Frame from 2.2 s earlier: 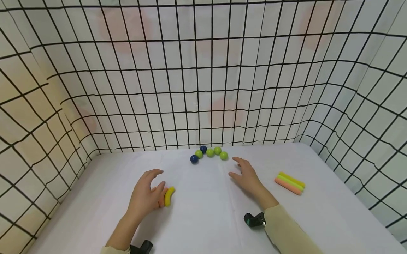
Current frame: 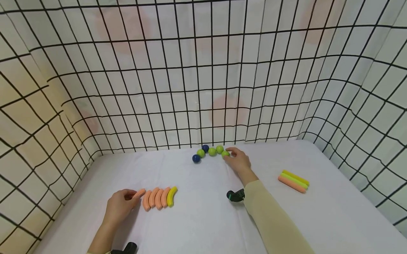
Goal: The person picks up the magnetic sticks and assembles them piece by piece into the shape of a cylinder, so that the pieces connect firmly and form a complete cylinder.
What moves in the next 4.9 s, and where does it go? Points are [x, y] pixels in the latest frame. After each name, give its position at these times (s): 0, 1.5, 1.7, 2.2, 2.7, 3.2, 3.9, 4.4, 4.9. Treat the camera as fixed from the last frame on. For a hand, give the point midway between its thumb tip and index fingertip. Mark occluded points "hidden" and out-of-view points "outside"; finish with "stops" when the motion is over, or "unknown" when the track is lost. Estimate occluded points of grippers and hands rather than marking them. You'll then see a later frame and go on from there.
pink curved magnetic stick: [138, 195] [173, 170] [181, 167] [198, 171] [206, 176] [207, 179] [209, 179] [211, 179] [214, 195]
green magnetic ball: [225, 154] [228, 167] [229, 169] [228, 172] [228, 173] [224, 176] [222, 177] [221, 176] [217, 179]
left hand: [141, 194] [178, 169] [187, 167] [202, 168] [210, 174] [212, 177] [212, 179] [214, 178] [217, 178]
right hand: [228, 152] [231, 165] [231, 167] [231, 170] [230, 172] [225, 174] [223, 176] stops

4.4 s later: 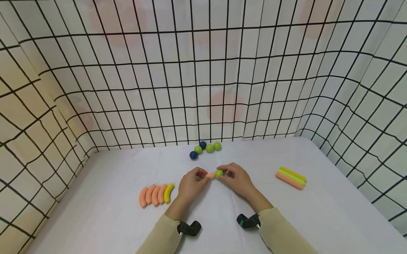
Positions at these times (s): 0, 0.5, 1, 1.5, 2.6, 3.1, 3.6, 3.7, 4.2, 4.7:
pink curved magnetic stick: [209, 176] [212, 192] [214, 188] [213, 181] [223, 170] [224, 170] [223, 170] [224, 170] stops
green magnetic ball: [219, 174] [214, 176] [208, 171] [204, 169] [209, 170] [210, 173] [211, 175] [213, 175] stops
right hand: [221, 172] [219, 173] [218, 171] [217, 179] [228, 163] [227, 163] [228, 163] [228, 164] stops

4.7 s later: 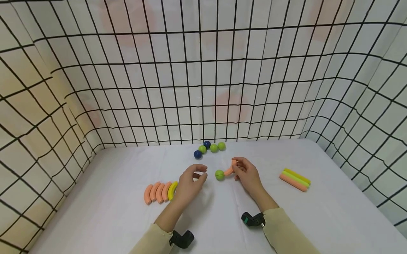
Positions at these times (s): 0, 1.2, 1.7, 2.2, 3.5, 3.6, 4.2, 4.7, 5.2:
pink curved magnetic stick: [147, 194] [147, 194] [147, 194] [147, 193] [152, 178] [157, 177] [181, 172] [194, 170] [203, 171]
left hand: [210, 171] [153, 178] [154, 183] [152, 186] [156, 172] [160, 171] [181, 165] [194, 164] [203, 165]

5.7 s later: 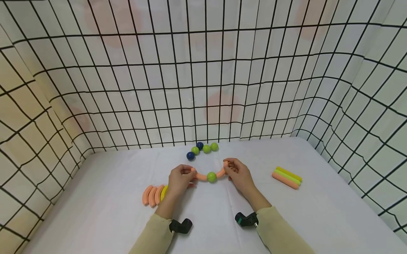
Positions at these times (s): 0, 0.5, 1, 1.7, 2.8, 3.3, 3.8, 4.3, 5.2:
green magnetic ball: [212, 177] [212, 177] [215, 177] [219, 177] [224, 178] stops
pink curved magnetic stick: [198, 176] [200, 177] [201, 179] [206, 181] [215, 188] [219, 189] stops
left hand: [198, 170] [199, 170] [200, 172] [204, 176] [213, 187] [217, 190] [218, 192] [218, 192] [211, 178]
right hand: [226, 164] [227, 163] [227, 164] [229, 161] [227, 165] [227, 164] [224, 165] [222, 167] [225, 174]

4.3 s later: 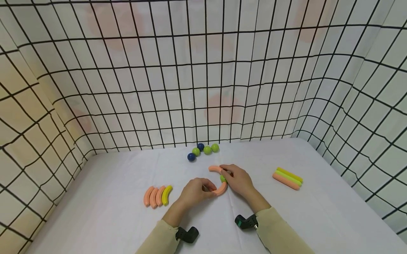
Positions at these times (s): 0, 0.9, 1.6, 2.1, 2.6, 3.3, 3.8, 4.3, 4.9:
dark blue magnetic ball: [191, 157] [191, 157] [191, 157] [191, 156] [191, 157] [195, 162] [200, 166] [204, 173] [204, 174]
left hand: [218, 192] [212, 178] [198, 157] [197, 155] [197, 156] [199, 160] [205, 166] [208, 173] [209, 174]
right hand: [223, 168] [225, 175] stops

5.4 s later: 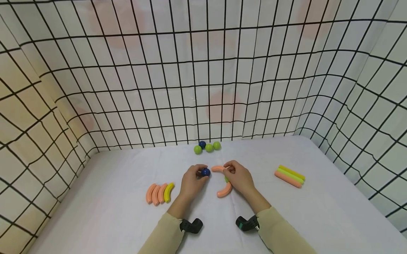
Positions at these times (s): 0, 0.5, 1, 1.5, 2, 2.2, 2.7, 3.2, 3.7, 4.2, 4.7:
left hand: [210, 172] [210, 172] [210, 171] [210, 171] [210, 171] [210, 171] [209, 170] [205, 163] [202, 152] stops
right hand: [227, 168] [227, 168] [226, 169] [228, 175] [229, 175] stops

